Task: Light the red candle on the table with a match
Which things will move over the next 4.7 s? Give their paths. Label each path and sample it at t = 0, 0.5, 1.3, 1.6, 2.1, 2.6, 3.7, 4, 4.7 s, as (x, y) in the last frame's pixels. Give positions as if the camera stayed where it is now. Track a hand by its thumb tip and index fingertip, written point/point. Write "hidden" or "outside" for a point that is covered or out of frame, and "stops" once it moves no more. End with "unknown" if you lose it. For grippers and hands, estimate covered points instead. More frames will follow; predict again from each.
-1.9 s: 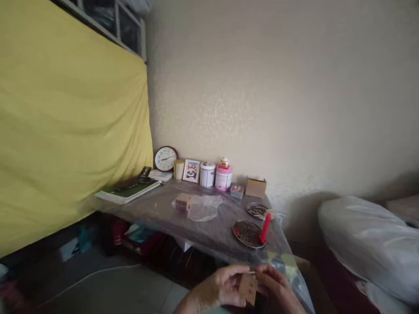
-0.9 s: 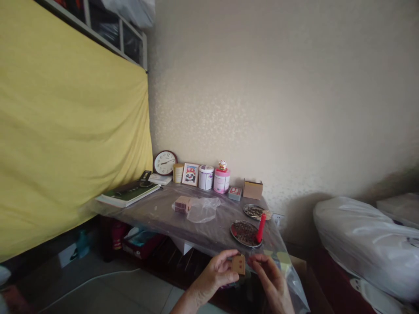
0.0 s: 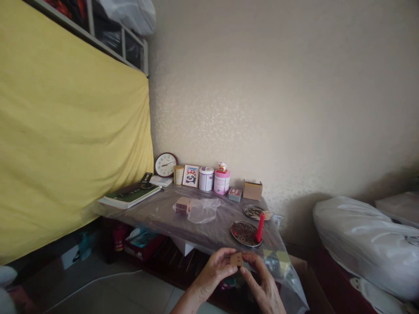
right hand: (244, 269)/(241, 260) (244, 268)/(241, 261) (244, 269)/(241, 260) (244, 268)/(241, 261) (244, 268)/(241, 260) (255, 259)/(252, 255) (250, 261)/(248, 253) (248, 260)/(248, 256) (250, 261)/(249, 257)

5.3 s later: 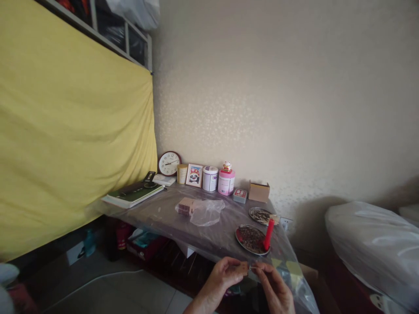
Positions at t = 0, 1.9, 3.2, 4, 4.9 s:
small brown matchbox: (242, 269) (242, 269) (247, 264) (245, 268) (229, 254)
wooden matchstick: (253, 268) (252, 268) (269, 262) (269, 270) (275, 264)
left hand: (243, 275)/(242, 265) (242, 270)/(241, 269) (243, 265)/(246, 265) (244, 266)/(246, 267) (226, 254)/(228, 252)
right hand: (258, 273)/(256, 267) (257, 272)/(254, 267) (276, 272)/(270, 266) (275, 283)/(270, 278) (284, 269)/(278, 269)

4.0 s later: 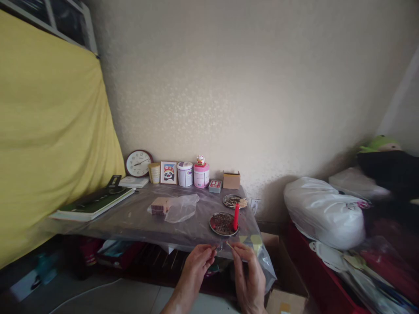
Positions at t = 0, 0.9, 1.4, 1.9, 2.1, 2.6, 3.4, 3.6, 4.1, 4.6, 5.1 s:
small brown matchbox: (212, 249) (200, 241) (198, 237) (195, 239) (195, 239) (194, 239) (196, 239) stops
wooden matchstick: (230, 246) (238, 239) (240, 239) (238, 239) (237, 239) (237, 228) (243, 202) stops
left hand: (210, 248)/(213, 248) (196, 242)/(200, 239) (194, 237)/(197, 235) (191, 240)/(194, 239) (191, 239)/(193, 239) (191, 239)/(193, 239) (192, 239)/(194, 240) (193, 239)/(194, 240) stops
right hand: (234, 256)/(230, 252) (244, 242)/(241, 243) (245, 242)/(243, 245) unknown

